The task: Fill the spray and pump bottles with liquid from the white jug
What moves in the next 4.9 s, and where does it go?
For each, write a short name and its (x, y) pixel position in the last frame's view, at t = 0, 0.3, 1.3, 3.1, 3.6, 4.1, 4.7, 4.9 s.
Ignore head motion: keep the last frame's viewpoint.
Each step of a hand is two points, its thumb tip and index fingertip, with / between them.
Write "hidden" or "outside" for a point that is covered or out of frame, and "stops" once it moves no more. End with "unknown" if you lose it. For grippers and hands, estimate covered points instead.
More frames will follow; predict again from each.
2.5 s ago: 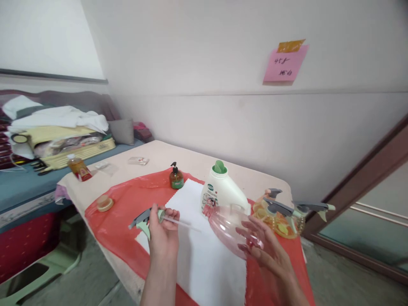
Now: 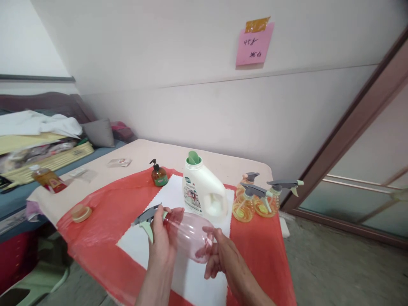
pink spray bottle: (192, 236) (191, 238) (190, 243) (149, 189) stops
gray and mint spray head: (147, 217) (145, 217) (155, 211) (142, 174) stops
ribbed yellow spray bottle: (244, 207) (244, 207) (244, 207) (244, 207) (244, 207) (244, 213) (189, 243) (203, 238)
gray and cream spray head: (254, 191) (254, 191) (254, 191) (254, 191) (254, 191) (230, 210) (157, 220) (181, 206)
left hand: (163, 205)/(167, 213) (162, 206)/(166, 213) (171, 205)/(171, 212) (157, 200)/(144, 197) (288, 208)/(269, 183) (269, 209)/(263, 213) (161, 208)/(163, 206) (161, 207)/(162, 198)
right hand: (214, 229)/(204, 226) (215, 227)/(203, 228) (210, 232)/(199, 235) (198, 251)/(195, 239) unknown

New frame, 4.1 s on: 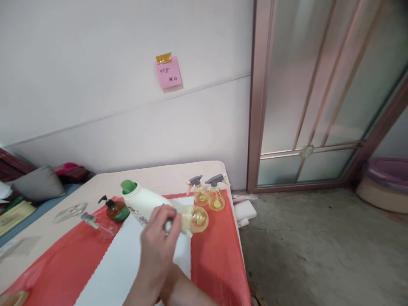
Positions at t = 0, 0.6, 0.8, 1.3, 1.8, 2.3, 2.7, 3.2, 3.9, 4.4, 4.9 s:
ribbed yellow spray bottle: (193, 219) (154, 274) (172, 260) (163, 272) (158, 271) (158, 270) (165, 267) (180, 237) (169, 177) (149, 164) (146, 163)
gray and cream spray head: (168, 225) (99, 269) (136, 238) (110, 260) (102, 263) (98, 266) (77, 274) (42, 301) (86, 271) stops
left hand: (179, 216)/(177, 221) (84, 259)/(91, 255) (85, 257)/(93, 245) (108, 248)/(115, 253) (104, 250)/(106, 257) (100, 250)/(105, 257) (83, 255)/(91, 260) (49, 275)/(65, 272) (77, 259)/(86, 261) (70, 263)/(80, 264) (75, 260)/(83, 262)

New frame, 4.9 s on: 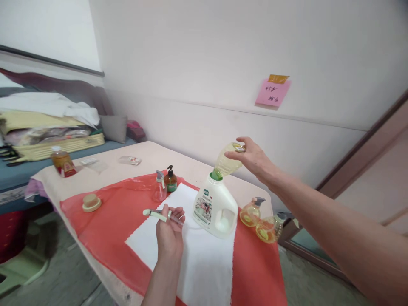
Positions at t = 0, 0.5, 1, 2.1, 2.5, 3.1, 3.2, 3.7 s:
ribbed yellow spray bottle: (230, 159) (244, 195) (236, 237) (209, 248) (207, 247) (204, 245) (204, 244) (206, 247)
gray and cream spray head: (156, 214) (159, 213) (152, 212) (179, 218) (178, 217) (175, 215) (175, 215) (185, 209)
left hand: (168, 205)/(172, 210) (171, 205)/(175, 210) (168, 204)/(172, 210) (198, 215)/(198, 221) (196, 213)/(196, 220) (193, 211)/(193, 218) (193, 211)/(193, 219) (198, 213)/(198, 216)
right hand: (225, 152)/(236, 139) (259, 201)/(259, 193) (253, 240)/(249, 228) (236, 245)/(221, 241) (235, 244)/(219, 242) (231, 245)/(217, 241) (229, 254)/(220, 237) (226, 263)/(219, 238)

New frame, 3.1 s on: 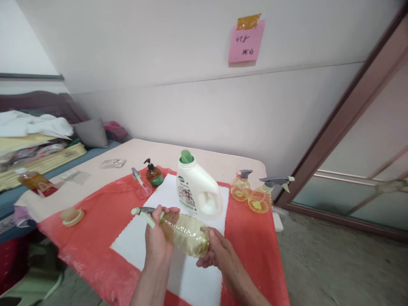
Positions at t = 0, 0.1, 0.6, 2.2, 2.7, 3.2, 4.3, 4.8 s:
ribbed yellow spray bottle: (187, 235) (188, 234) (189, 236) (129, 201) stops
gray and cream spray head: (144, 213) (144, 214) (155, 204) (120, 185) stops
ribbed yellow spray bottle: (259, 201) (259, 201) (259, 201) (259, 201) (259, 201) (260, 215) (192, 245) (185, 238)
gray and cream spray head: (277, 182) (277, 182) (277, 182) (277, 182) (277, 182) (254, 191) (154, 209) (147, 207)
left hand: (162, 205)/(164, 212) (163, 205)/(165, 213) (167, 206)/(170, 209) (142, 216)/(125, 210) (282, 191)/(281, 174) (262, 198)/(255, 196) (164, 208)/(167, 211) (158, 204)/(160, 211)
right hand: (206, 231)/(199, 228) (203, 242)/(200, 223) (198, 254)/(199, 225) (210, 232)/(207, 225) (234, 217)/(217, 218) (226, 219)/(219, 223) (186, 259)/(200, 230) (199, 245)/(197, 229)

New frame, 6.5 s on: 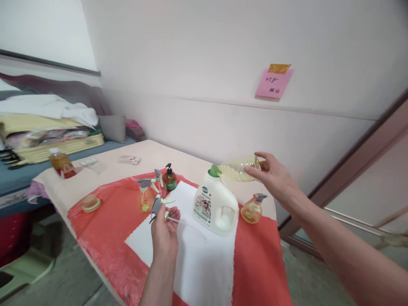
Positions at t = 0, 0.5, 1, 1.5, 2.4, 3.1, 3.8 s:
ribbed yellow spray bottle: (241, 169) (227, 155) (236, 163) (231, 190) (222, 238) (212, 239) (213, 243)
gray and cream spray head: (157, 207) (158, 206) (160, 206) (164, 206) (187, 211) (179, 210) (183, 209)
left hand: (165, 205)/(168, 209) (168, 205)/(170, 210) (168, 205)/(171, 210) (169, 205)/(171, 210) (188, 210)/(192, 215) (186, 209)/(186, 216) (189, 209)/(188, 215)
right hand: (245, 165)/(254, 154) (228, 145)/(240, 134) (239, 159)/(251, 148) unknown

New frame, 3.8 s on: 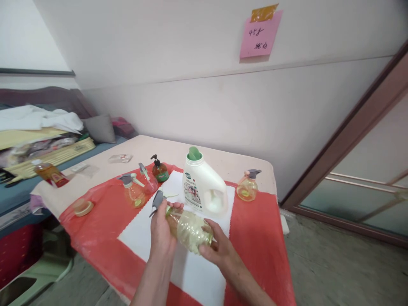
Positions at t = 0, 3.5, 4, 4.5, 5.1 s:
ribbed yellow spray bottle: (191, 231) (119, 213) stops
gray and cream spray head: (157, 201) (107, 193) stops
smooth yellow spray bottle: (247, 189) (224, 214) (201, 235) (198, 232) (205, 225)
gray and peach spray head: (253, 173) (192, 197) (166, 213) (156, 214) (115, 223)
left hand: (169, 199)/(170, 205) (238, 210)/(217, 191) (189, 206)/(190, 204) (176, 200)/(179, 207) (123, 201)/(137, 206)
right hand: (205, 239)/(203, 223) (237, 214)/(218, 215) (211, 223)/(198, 232) (200, 249)/(209, 226) (217, 228)/(210, 220)

